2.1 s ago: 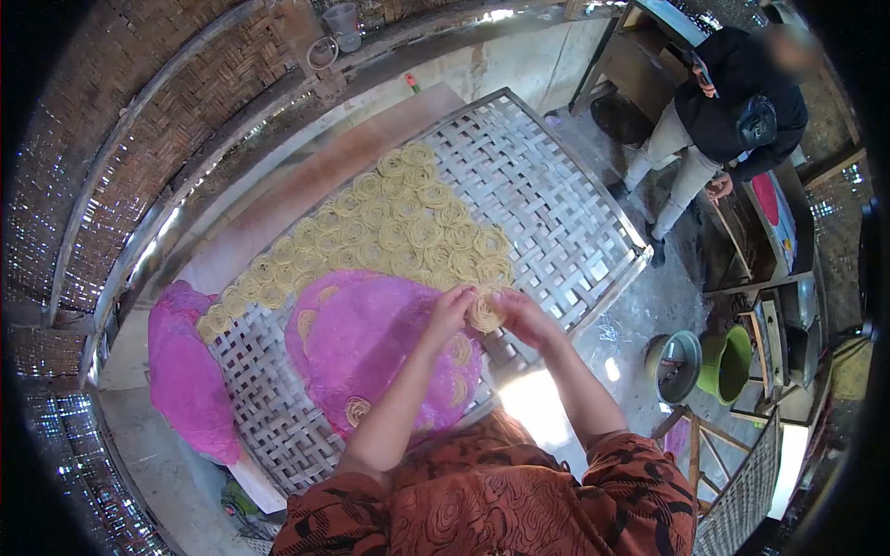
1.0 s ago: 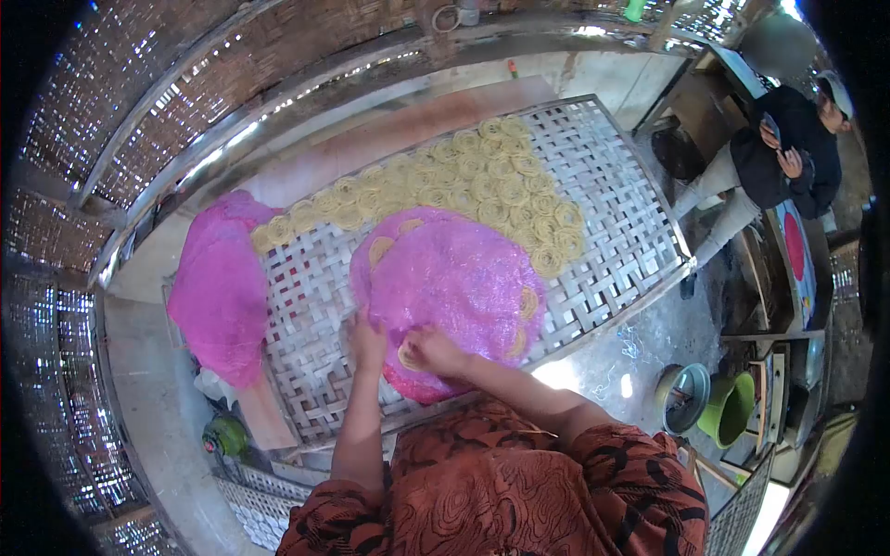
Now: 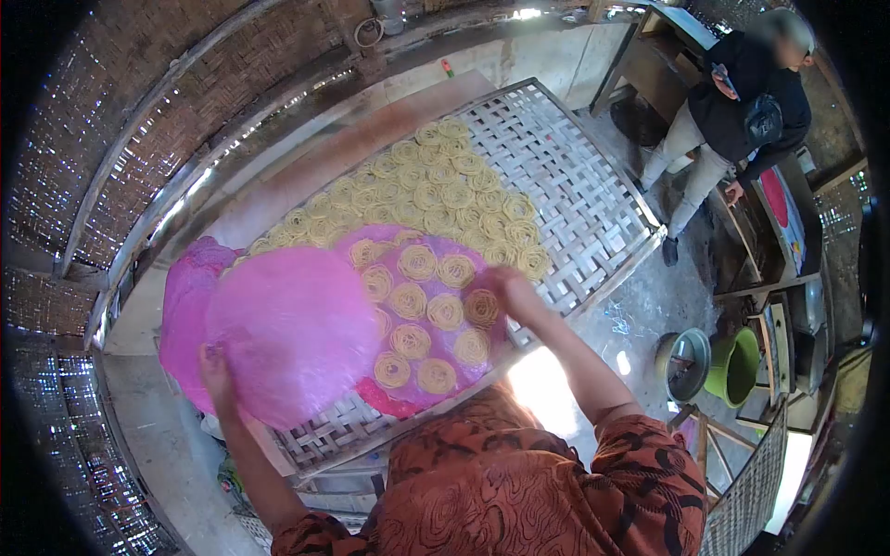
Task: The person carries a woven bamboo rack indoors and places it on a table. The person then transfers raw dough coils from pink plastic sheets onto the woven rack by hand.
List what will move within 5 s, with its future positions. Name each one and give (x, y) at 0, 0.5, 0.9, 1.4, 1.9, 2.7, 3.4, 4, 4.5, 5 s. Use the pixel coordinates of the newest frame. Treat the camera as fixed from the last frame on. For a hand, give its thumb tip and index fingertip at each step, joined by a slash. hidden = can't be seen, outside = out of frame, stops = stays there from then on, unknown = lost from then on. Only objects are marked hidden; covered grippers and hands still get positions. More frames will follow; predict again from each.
round pink plastic sheet: (292, 334) (228, 343) stops
raw dough coil: (481, 307) (483, 308) (518, 320) (552, 237) stops
raw dough coil: (445, 311) (445, 311) (445, 311) (516, 296) (559, 215) (545, 218) stops
raw dough coil: (456, 270) (456, 270) (456, 270) (456, 270) (456, 270) (454, 263) (560, 203) stops
raw dough coil: (417, 261) (417, 261) (417, 261) (417, 261) (417, 261) (419, 261) (465, 233) (534, 189) stops
raw dough coil: (407, 300) (407, 300) (407, 300) (407, 300) (407, 300) (407, 300) (407, 300) (407, 300) (408, 299) (479, 217)
left hand: (220, 346)/(219, 342) (303, 332)/(287, 319) (442, 312)/(439, 296) (508, 299)/(506, 288) (509, 245)/(504, 231) (406, 262)/(401, 248) (456, 220)/(452, 211) (413, 235)/(405, 223) (364, 284)/(355, 274) (371, 290)/(357, 286)
right hand: (499, 285)/(492, 270) (484, 309)/(480, 297) (531, 312)/(530, 308) (568, 232)/(567, 221) (560, 211)/(555, 204) (461, 264)/(448, 252) (570, 196)/(573, 190) (538, 179)/(534, 174) (413, 286)/(412, 279) (489, 198)/(484, 194)

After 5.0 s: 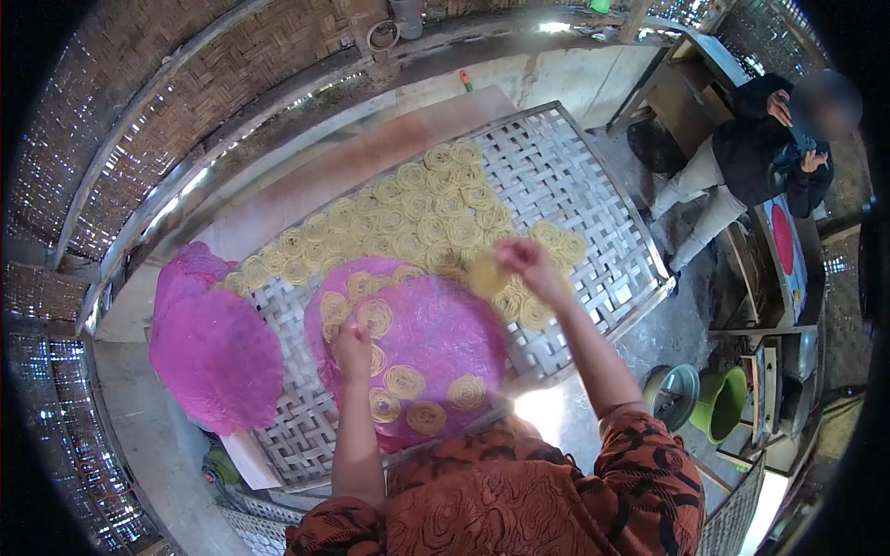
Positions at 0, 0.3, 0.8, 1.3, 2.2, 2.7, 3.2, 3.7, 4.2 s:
raw dough coil: (487, 272) (523, 214) hidden hidden (518, 220) stops
raw dough coil: (374, 318) (376, 317) (514, 218) (474, 204) (479, 196) stops
raw dough coil: (371, 360) (371, 360) (371, 360) (371, 360) (374, 353) (377, 358) (462, 298) (539, 207) (540, 205)
left hand: (366, 329)/(352, 322) (377, 318)/(366, 315) (444, 264)/(431, 248) (344, 337)/(334, 326) (368, 383)/(357, 373) (358, 388)/(350, 382) (379, 399)/(367, 392) (384, 404)/(378, 399) (391, 422)/(392, 413)
right hand: (500, 256)/(495, 249) (537, 203)/(533, 199) (513, 210)/(510, 206) (478, 219)/(473, 209) (401, 351)/(389, 346) (372, 345)/(363, 332) (471, 288)/(469, 281) (550, 204)/(548, 191) (407, 392)/(395, 385)

